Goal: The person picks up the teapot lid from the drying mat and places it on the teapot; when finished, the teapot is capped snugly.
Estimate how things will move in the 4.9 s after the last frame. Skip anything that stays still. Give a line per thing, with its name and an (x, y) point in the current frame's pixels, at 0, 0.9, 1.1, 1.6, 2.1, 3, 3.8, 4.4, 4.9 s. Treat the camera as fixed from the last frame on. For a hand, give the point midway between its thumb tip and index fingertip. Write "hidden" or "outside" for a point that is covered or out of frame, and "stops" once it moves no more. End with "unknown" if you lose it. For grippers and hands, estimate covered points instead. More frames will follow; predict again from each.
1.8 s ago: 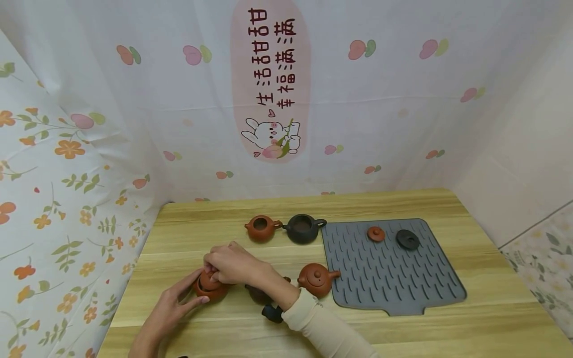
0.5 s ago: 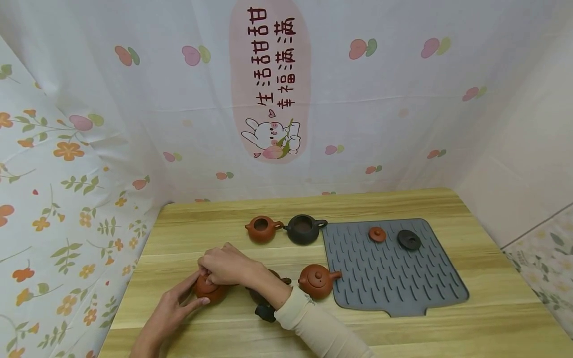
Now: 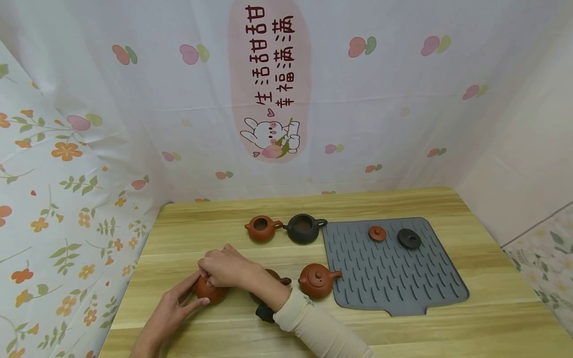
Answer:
left hand: (209, 284) (248, 246) (276, 237) (301, 224) stops
right hand: (212, 281) (342, 225) (372, 225) (398, 234) (398, 238) (394, 246) (397, 250) (405, 250) (412, 238)

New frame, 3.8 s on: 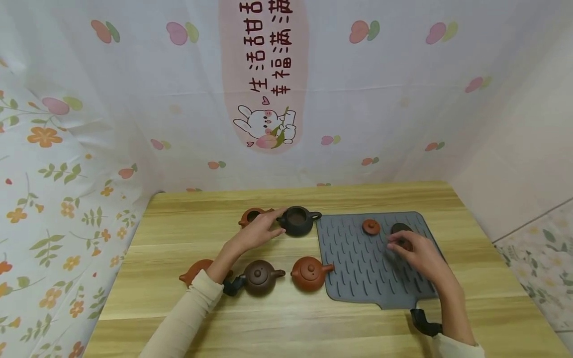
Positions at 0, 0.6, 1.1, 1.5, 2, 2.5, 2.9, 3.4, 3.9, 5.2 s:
black teapot lid: (401, 232) (401, 232) (401, 232) (400, 232) (402, 233) (393, 226) (370, 218) (332, 214) (307, 215) (297, 215)
right hand: (392, 246) (399, 245) (406, 234) (407, 234) (408, 233) (399, 226) (374, 219) (336, 214) (311, 213) (299, 212)

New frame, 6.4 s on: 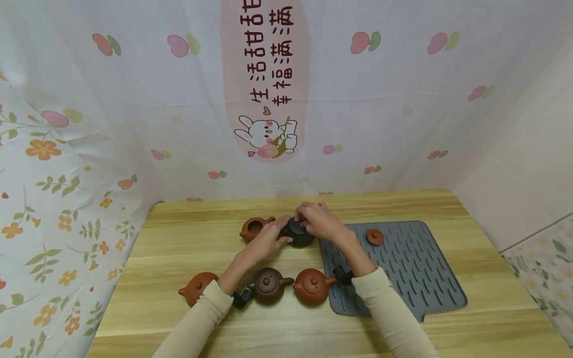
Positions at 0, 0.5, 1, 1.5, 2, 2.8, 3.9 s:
left hand: (298, 229) (298, 229) (297, 229) (297, 229) (292, 226) (260, 222) (258, 229)
right hand: (302, 223) (301, 224) (302, 225) (301, 225) (332, 216) (388, 227) (381, 235)

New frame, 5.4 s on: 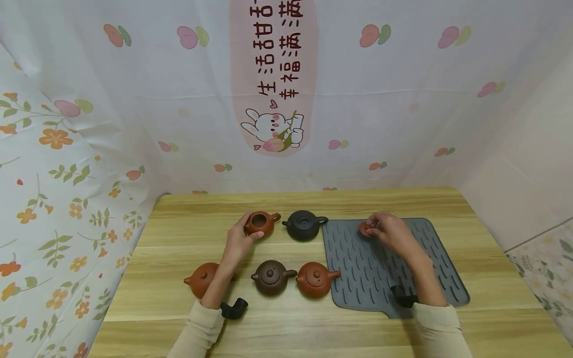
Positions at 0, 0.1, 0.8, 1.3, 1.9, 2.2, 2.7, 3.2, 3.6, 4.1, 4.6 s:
small red clay teapot lid: (366, 229) (364, 228) (353, 224) (345, 222) (331, 219) (323, 216) (308, 218) (294, 218) (283, 220) (268, 221) (259, 218)
right hand: (372, 230) (368, 229) (358, 224) (351, 222) (336, 218) (328, 216) (311, 218) (297, 218) (286, 219) (271, 219) (264, 217)

